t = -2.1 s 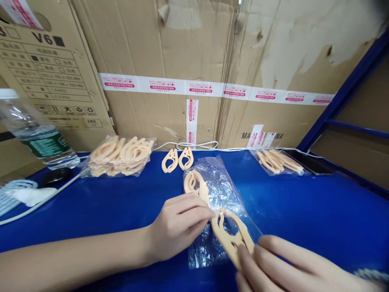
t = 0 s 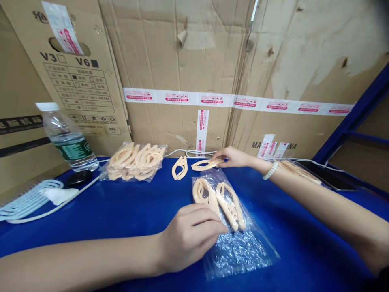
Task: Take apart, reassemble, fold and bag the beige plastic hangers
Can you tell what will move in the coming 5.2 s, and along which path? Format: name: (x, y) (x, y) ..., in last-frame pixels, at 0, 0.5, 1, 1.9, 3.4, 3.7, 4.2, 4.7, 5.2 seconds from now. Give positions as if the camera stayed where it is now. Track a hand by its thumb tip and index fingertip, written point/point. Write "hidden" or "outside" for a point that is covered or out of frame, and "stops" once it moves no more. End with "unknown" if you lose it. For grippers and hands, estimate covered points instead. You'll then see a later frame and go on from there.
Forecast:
clear plastic bag of hangers: (231, 223) (231, 223) (225, 220) (236, 225) (226, 218) (226, 214) (235, 220) (225, 207) (223, 203)
beige folding hanger: (207, 165) (217, 182) (236, 216) (233, 203) hidden hidden hidden hidden hidden
beige folding hanger: (180, 168) (180, 168) (180, 168) hidden (235, 234) (221, 201) (225, 202) hidden hidden
left hand: (218, 227)/(231, 234) (219, 222)/(230, 229) (221, 223)/(232, 228) (221, 225)/(232, 231) (218, 215)/(227, 219) (218, 215)/(228, 221) (217, 218)/(229, 223) (221, 224)/(230, 231) (233, 259)/(235, 231)

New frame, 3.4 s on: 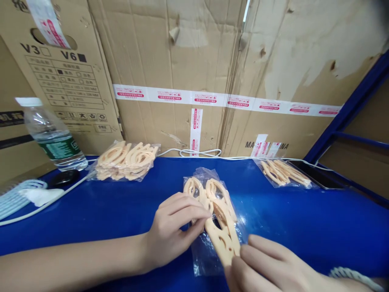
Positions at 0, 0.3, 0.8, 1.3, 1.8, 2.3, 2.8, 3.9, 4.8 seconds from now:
clear plastic bag of hangers: (211, 217) (212, 213) (220, 219) (213, 207) (212, 203) (212, 200) (210, 199) (213, 191) (284, 166)
beige folding hanger: (222, 234) (210, 200) (213, 201) hidden hidden hidden hidden hidden hidden
left hand: (206, 214)/(214, 219) (205, 214)/(215, 220) (205, 217)/(216, 222) (209, 224)/(217, 230) (219, 259)/(222, 230) (200, 207)/(204, 208) (194, 205)/(194, 191) (202, 201)/(200, 171) unknown
right hand: (225, 265)/(232, 281) (224, 240)/(215, 234) (254, 227)/(231, 237) (249, 222)/(251, 230) (240, 210)/(248, 219) (232, 203)/(238, 202) (228, 206)/(230, 192) (230, 198)/(231, 184) (289, 159)/(290, 160)

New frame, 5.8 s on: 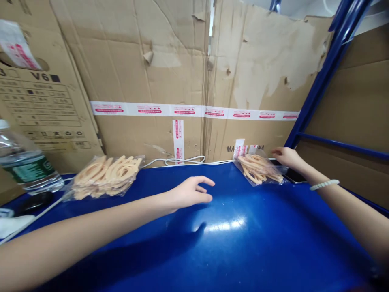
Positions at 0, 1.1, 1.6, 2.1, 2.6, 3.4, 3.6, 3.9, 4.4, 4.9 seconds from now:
clear plastic bag: (106, 173) (110, 175) (116, 170) (169, 204) (167, 215) (179, 203) (175, 190) (172, 178) (147, 138) (115, 164)
left hand: (212, 198)/(216, 186) (101, 171)/(85, 166) (108, 171)/(90, 149) (147, 229)/(159, 222) (146, 199)/(143, 208) (161, 184)/(154, 198) (169, 165)/(162, 176) (178, 147)/(170, 159) (132, 105)/(128, 115) (82, 157)/(73, 158)

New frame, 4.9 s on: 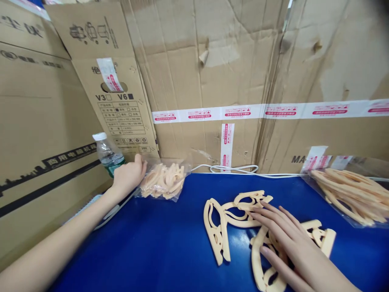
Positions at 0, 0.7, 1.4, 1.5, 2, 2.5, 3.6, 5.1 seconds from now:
clear plastic bag: (167, 166) (160, 174) stops
beige folding hanger: (267, 261) (267, 261) (235, 192) (235, 194) (234, 199) (226, 202) (234, 212) (229, 238)
beige folding hanger: (216, 230) (216, 230) (196, 179) (195, 179) (204, 182) stops
beige folding hanger: (315, 239) (315, 239) (246, 180) (247, 181) (255, 184) stops
left hand: (146, 161)/(140, 161) (206, 269)/(231, 243) (223, 187)/(226, 172) (221, 187)/(227, 173) (246, 251)/(248, 226) (232, 222)/(228, 197) (224, 207)/(230, 204) (243, 223)/(245, 227)
right hand: (264, 245)/(251, 211) (308, 275)/(276, 210) (243, 186)/(238, 176) (248, 184)/(243, 177) (256, 205)/(246, 195) (253, 208)/(245, 201) (248, 212)/(255, 218) (254, 222)/(246, 222)

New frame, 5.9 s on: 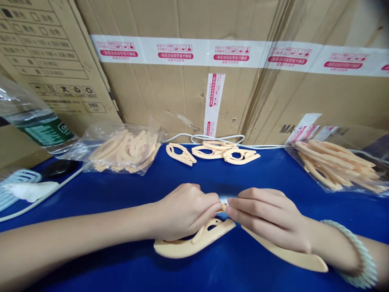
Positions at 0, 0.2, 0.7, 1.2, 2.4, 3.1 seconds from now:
beige folding hanger: (194, 237) (194, 223) (198, 188) (201, 185) (208, 195) (203, 186)
small beige hanger hook piece: hidden (281, 209) (244, 180) (255, 187) hidden (262, 171)
beige hanger arm piece: hidden hidden hidden hidden (241, 183) (270, 190)
left hand: (221, 207)/(210, 223) (220, 193)/(216, 212) (202, 162)/(207, 160) (203, 160)/(207, 155) (216, 179)/(214, 178) (211, 168)/(205, 177)
right hand: (241, 217)/(221, 216) (253, 199)/(231, 198) (245, 179)/(239, 161) (251, 181)/(244, 173) (235, 211)/(227, 211) (241, 213)/(236, 218)

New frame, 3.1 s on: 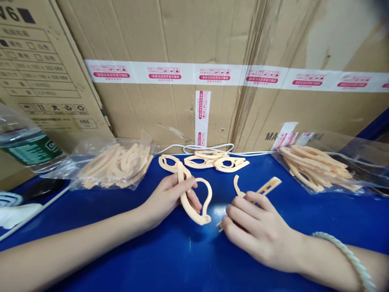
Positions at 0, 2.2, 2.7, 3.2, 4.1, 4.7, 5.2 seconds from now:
beige folding hanger: (193, 197) (192, 190) (193, 190) (193, 190) (193, 191) (200, 205) (207, 205)
beige hanger arm piece: (255, 197) (243, 194) (239, 187) (235, 181) (235, 184) (234, 188) (234, 188)
left hand: (200, 179)/(196, 188) (200, 175)/(195, 182) (199, 175)/(196, 182) (200, 175)/(195, 183) (201, 176)/(195, 183) (209, 194)/(208, 197) (206, 202)/(214, 191)
right hand: (229, 221)/(227, 228) (247, 212)/(240, 210) unknown

